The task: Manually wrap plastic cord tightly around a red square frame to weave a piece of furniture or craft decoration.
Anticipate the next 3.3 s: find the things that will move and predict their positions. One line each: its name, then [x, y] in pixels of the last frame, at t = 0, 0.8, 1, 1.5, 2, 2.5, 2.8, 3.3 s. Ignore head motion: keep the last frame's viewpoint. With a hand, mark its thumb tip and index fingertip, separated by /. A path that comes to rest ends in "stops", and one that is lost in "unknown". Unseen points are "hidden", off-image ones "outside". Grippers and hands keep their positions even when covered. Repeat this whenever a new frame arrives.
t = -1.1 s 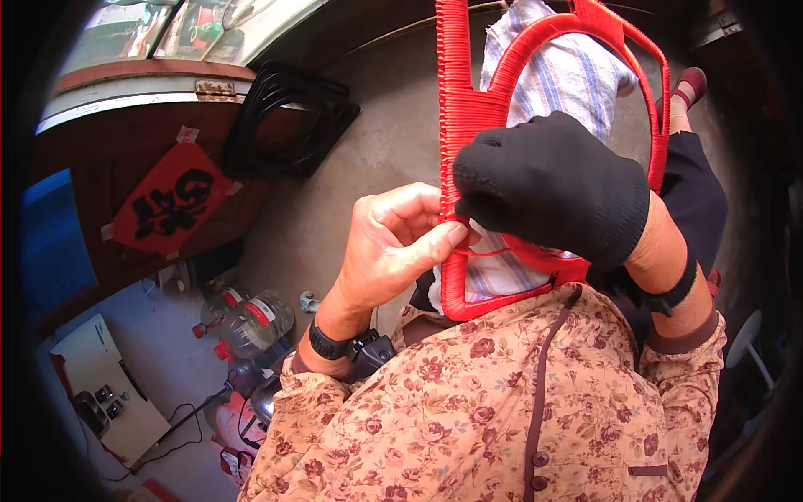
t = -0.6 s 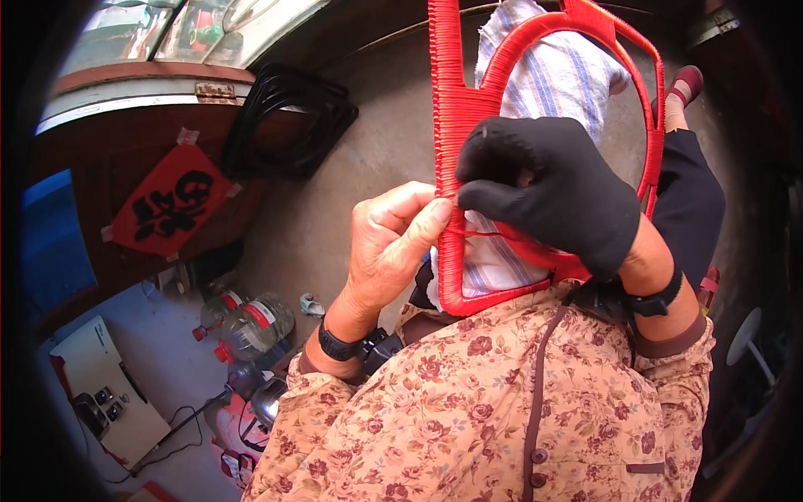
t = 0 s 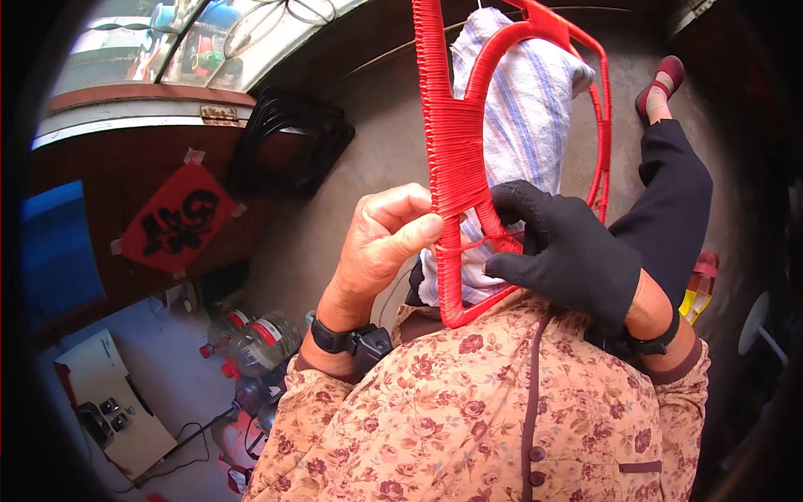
red cord-wrapped square frame: [459, 153] [634, 203] [672, 238] [692, 246] [697, 246] [741, 185] [735, 161] [614, 172]
red plastic cord: [477, 243] [644, 308] [682, 324] [695, 314] [710, 319] [711, 259] [731, 229] hidden
left hand: [435, 219]/[452, 206] [576, 288]/[594, 256] [631, 294]/[631, 265] [667, 313]/[666, 290] [676, 302]/[673, 283] [735, 252]/[727, 228] [734, 244]/[721, 218] [626, 228]/[621, 221]
right hand: [487, 260]/[496, 209] [673, 331]/[660, 326] [740, 325]/[719, 337] [739, 306]/[722, 325] [743, 336]/[728, 351] [748, 281]/[743, 272] [738, 228]/[732, 221] [629, 206]/[623, 216]

